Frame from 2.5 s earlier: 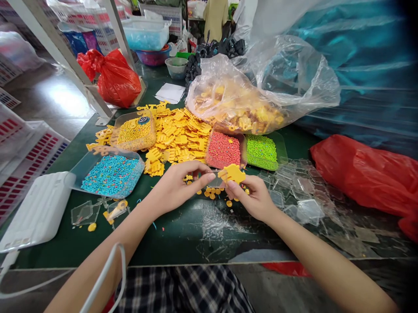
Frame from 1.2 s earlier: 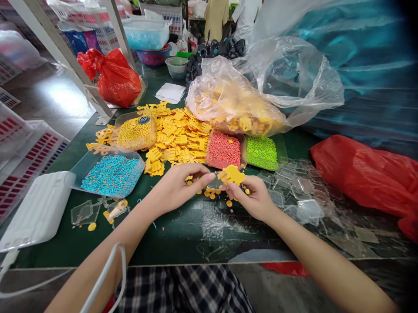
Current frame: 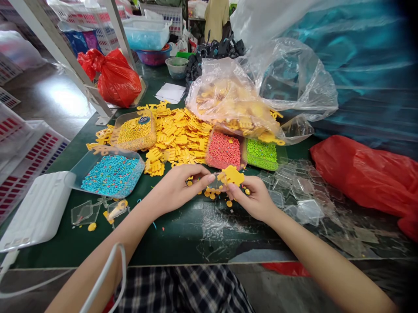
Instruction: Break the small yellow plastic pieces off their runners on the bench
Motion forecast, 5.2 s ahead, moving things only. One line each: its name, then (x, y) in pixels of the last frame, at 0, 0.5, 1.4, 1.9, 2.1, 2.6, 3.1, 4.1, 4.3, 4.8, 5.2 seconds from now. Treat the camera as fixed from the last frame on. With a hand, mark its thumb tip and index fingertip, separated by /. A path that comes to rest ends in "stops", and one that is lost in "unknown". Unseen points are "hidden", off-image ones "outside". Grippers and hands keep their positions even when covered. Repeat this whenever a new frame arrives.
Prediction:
flat yellow plastic piece: (231, 176) (231, 176) (229, 178) (229, 178) (228, 178) (227, 179) (227, 179) (227, 202) (222, 245) hidden hidden
left hand: (215, 176)/(213, 184) (215, 176)/(212, 184) (215, 175)/(207, 189) (214, 176)/(206, 189) (213, 176)/(203, 189) (213, 178)/(200, 193) (213, 178)/(202, 191) (215, 180)/(201, 197) (214, 180)/(200, 195) (212, 180)/(206, 190) (213, 181)/(209, 189)
right hand: (225, 185)/(227, 197) (226, 184)/(228, 196) (224, 190)/(229, 199) (225, 190)/(229, 199) (223, 190)/(228, 200) (222, 189)/(228, 200) (221, 188)/(226, 200) (230, 179)/(221, 187) (220, 185)/(214, 191) (215, 188)/(213, 187) (215, 187)/(214, 188)

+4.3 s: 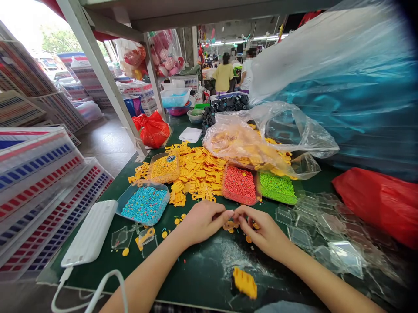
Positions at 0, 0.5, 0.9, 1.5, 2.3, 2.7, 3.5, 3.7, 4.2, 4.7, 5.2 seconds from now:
left hand: (232, 212)/(221, 226) (231, 212)/(226, 222) (232, 213)/(228, 221) (232, 216)/(226, 223) (231, 212)/(228, 217) (233, 214)/(230, 217) (230, 207)/(231, 213) (230, 208)/(229, 214) (234, 215)/(231, 221) (231, 214)/(230, 220) (226, 214)/(227, 219)
right hand: (238, 217)/(233, 222) (234, 220)/(232, 219) (234, 219)/(233, 220) (235, 219)/(229, 209) (235, 217)/(231, 208) (237, 213)/(236, 218) (240, 211)/(239, 212) (237, 213)/(238, 209) (229, 230)/(224, 212) stops

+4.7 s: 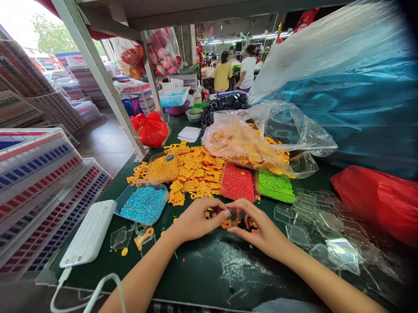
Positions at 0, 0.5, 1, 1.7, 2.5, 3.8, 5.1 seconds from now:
left hand: (229, 213)/(228, 219) (224, 213)/(225, 218) (223, 212)/(223, 216) (226, 212)/(225, 211) (228, 218)/(227, 218) (226, 211)/(227, 211) (240, 228)/(231, 224)
right hand: (227, 228)/(223, 210) (227, 228)/(224, 211) (226, 227)/(224, 212) (226, 225)/(224, 209) (228, 223)/(222, 214) (230, 214)/(234, 223) (234, 220)/(237, 227)

